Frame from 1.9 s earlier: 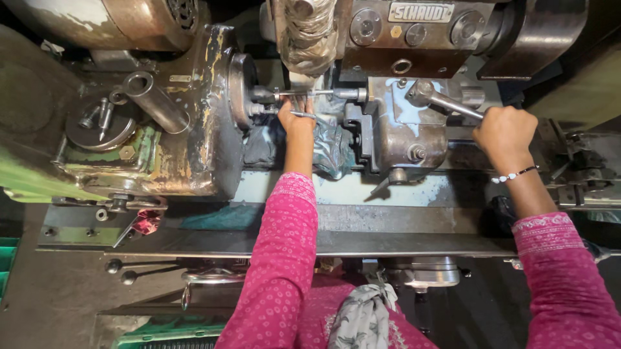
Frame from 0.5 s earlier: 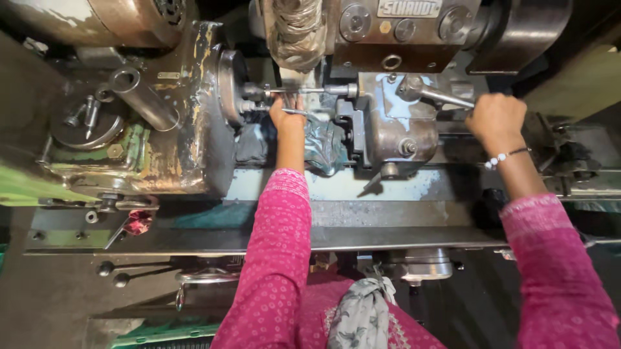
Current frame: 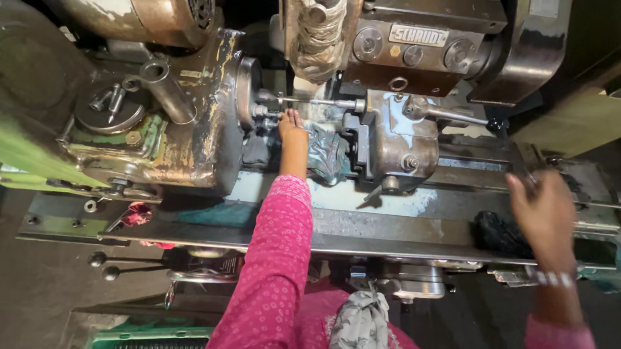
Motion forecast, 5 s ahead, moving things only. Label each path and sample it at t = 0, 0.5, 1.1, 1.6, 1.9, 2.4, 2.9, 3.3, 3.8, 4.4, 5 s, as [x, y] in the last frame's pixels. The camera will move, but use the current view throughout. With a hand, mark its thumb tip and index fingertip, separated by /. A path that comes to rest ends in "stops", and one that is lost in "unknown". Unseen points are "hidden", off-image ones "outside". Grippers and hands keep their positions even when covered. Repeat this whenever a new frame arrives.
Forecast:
steel rod: [277, 115] [291, 118] [224, 240] outside outside outside outside outside hidden hidden hidden
metal drive dog clamp: [262, 112] [276, 114] [223, 231] outside outside outside outside [324, 345] outside outside outside
left hand: [304, 133]/[294, 117] [306, 138]/[297, 126] [240, 250]/[214, 228] [276, 344]/outside outside outside outside [199, 343]/[195, 332] outside outside outside
right hand: [511, 184]/[535, 193] [507, 314]/[504, 311] [399, 263]/[397, 249] [298, 325]/[299, 337] outside outside outside [331, 347]/[335, 343] outside/[345, 348] outside outside

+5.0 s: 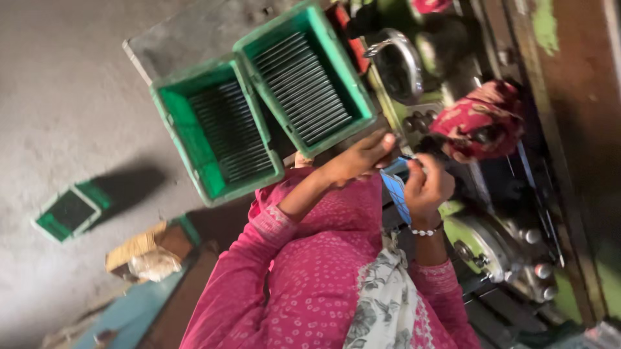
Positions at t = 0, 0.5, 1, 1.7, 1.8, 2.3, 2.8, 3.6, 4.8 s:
steel rod: [374, 157] [415, 161] [443, 176] [412, 171] [414, 172] [416, 176] [432, 148] [532, 140] outside
metal drive dog clamp: [407, 155] [423, 161] [441, 173] [445, 157] [448, 159] [450, 173] [464, 153] [548, 136] outside
left hand: [393, 138]/[402, 143] [423, 165]/[428, 148] [449, 188]/[458, 163] [432, 139]/[417, 166] [434, 143]/[427, 168] [450, 154]/[427, 171] [445, 167]/[423, 166] [559, 165]/[511, 172] outside
right hand: [414, 158]/[420, 155] [448, 187]/[441, 179] [462, 194]/[442, 195] [457, 191]/[475, 188] [455, 188]/[474, 187] [454, 200]/[470, 196] [520, 205]/[552, 209] [548, 182]/[564, 196] outside

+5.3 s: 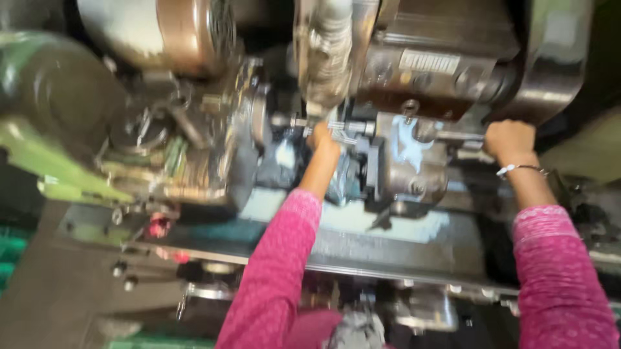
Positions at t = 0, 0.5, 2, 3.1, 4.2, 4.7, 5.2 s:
tailstock lever with black knob: [464, 137] [468, 111] [463, 103] [450, 97] [483, 139] stops
steel rod: [322, 124] [326, 125] [330, 111] [317, 97] [315, 129] [208, 164] [269, 304]
steel rod: [338, 137] [340, 128] [325, 96] [319, 88] [336, 126] stops
metal drive dog clamp: [284, 145] [304, 107] [302, 90] [290, 88] [310, 127] stops
metal drive dog clamp: [294, 122] hidden [296, 104] [284, 104] [298, 131] [203, 166] [260, 314]
left hand: [322, 119]/[320, 121] [311, 108]/[313, 109] [309, 95]/[311, 96] [294, 96]/[298, 96] [309, 124]/[311, 126] [226, 176]/[200, 165] [293, 293]/[282, 293]
right hand: [492, 135]/[495, 134] [487, 129]/[501, 127] [489, 119]/[502, 113] [482, 111]/[490, 116] outside [430, 272]/[427, 262] [323, 279]/[316, 287]

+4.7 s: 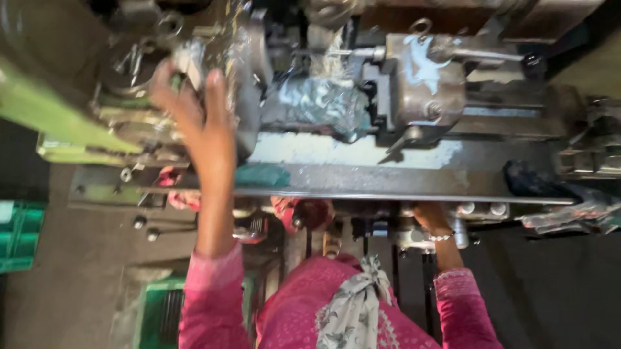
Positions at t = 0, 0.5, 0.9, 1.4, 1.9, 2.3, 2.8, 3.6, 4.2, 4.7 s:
steel rod: [192, 70] [274, 230] [281, 239] [267, 247] [275, 236] [265, 237] [216, 256] hidden hidden hidden
steel rod: hidden hidden hidden hidden hidden hidden hidden hidden [219, 324] [264, 270]
metal drive dog clamp: [188, 56] [275, 227] [283, 237] [290, 246] [290, 233] [342, 199] [380, 224] [353, 237] [349, 247] [294, 236]
left hand: [215, 89]/[182, 77] [293, 225]/[282, 225] [295, 226]/[286, 239] [294, 239]/[284, 245] [293, 225]/[291, 236] [280, 235]/[267, 227] [222, 256]/[213, 245] [224, 322]/[211, 312] [222, 320]/[216, 317] [257, 263]/[266, 256]
right hand: [423, 205]/[420, 196] [322, 211]/[315, 220] [310, 219]/[312, 235] [307, 229]/[307, 239] [313, 224]/[307, 234] [352, 202]/[349, 201] [384, 224]/[388, 222] [358, 237]/[361, 235] [346, 248]/[348, 246] [297, 235]/[298, 232]

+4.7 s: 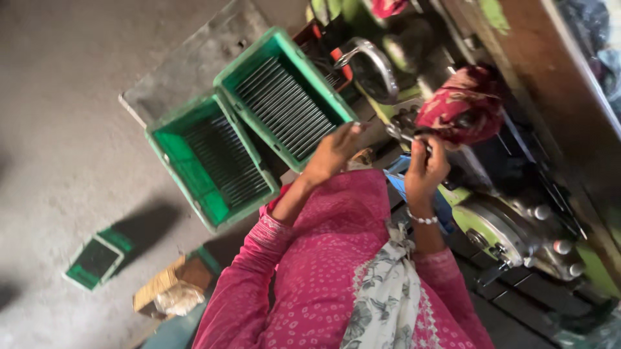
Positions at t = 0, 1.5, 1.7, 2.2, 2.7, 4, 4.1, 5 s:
steel rod: [347, 141] [439, 198] [416, 188] [423, 195] [451, 163] outside outside outside
metal drive dog clamp: [412, 139] [446, 193] [441, 180] [436, 188] [495, 168] outside outside outside
left hand: [352, 129]/[357, 129] [427, 198]/[425, 174] [396, 156]/[403, 169] [410, 162]/[405, 184] [429, 157]/[417, 161] outside outside outside
right hand: [419, 141]/[419, 139] [446, 188]/[436, 199] [446, 196]/[449, 189] [412, 201]/[428, 199] [480, 189]/[503, 194] outside outside outside

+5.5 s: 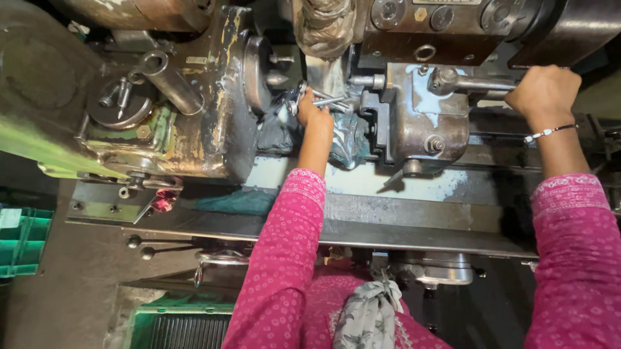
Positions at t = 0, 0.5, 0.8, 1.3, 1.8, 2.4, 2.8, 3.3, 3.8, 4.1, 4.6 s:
tailstock lever with black knob: [485, 85] [482, 85] [482, 87] [489, 96] [483, 90] [490, 169] [490, 169] [490, 169] [490, 169] hidden hidden
steel rod: [326, 102] [327, 101] [331, 96] [324, 94] [324, 83] [306, 106] [234, 139] [244, 341] outside outside outside
steel rod: [328, 98] [325, 96] [330, 92] [321, 89] [325, 78] [324, 136] [324, 136] [324, 136] [324, 136] hidden hidden
metal drive dog clamp: [293, 107] [295, 104] [299, 101] [294, 102] [293, 98] [288, 108] [224, 133] [253, 326] [264, 347] outside [262, 342]
metal drive dog clamp: [303, 88] [303, 90] [308, 85] [299, 84] [296, 79] [299, 129] [299, 129] [299, 129] hidden hidden hidden
left hand: [307, 88]/[310, 91] [309, 89]/[309, 87] [315, 84]/[315, 83] [307, 81]/[309, 80] [304, 80]/[311, 81] [307, 84]/[308, 86] [245, 149]/[239, 150] [272, 318]/[267, 321] [278, 337]/[266, 343] [275, 341]/[269, 346] [253, 325]/[261, 339]
right hand: [513, 95]/[533, 90] [514, 92]/[532, 90] [514, 97]/[534, 93] [519, 108]/[539, 101] [511, 114]/[530, 109] [556, 218]/[563, 222] [429, 272]/[431, 267] [319, 304]/[315, 303] [303, 316]/[300, 329] [301, 315]/[308, 338] [276, 337]/[283, 328]

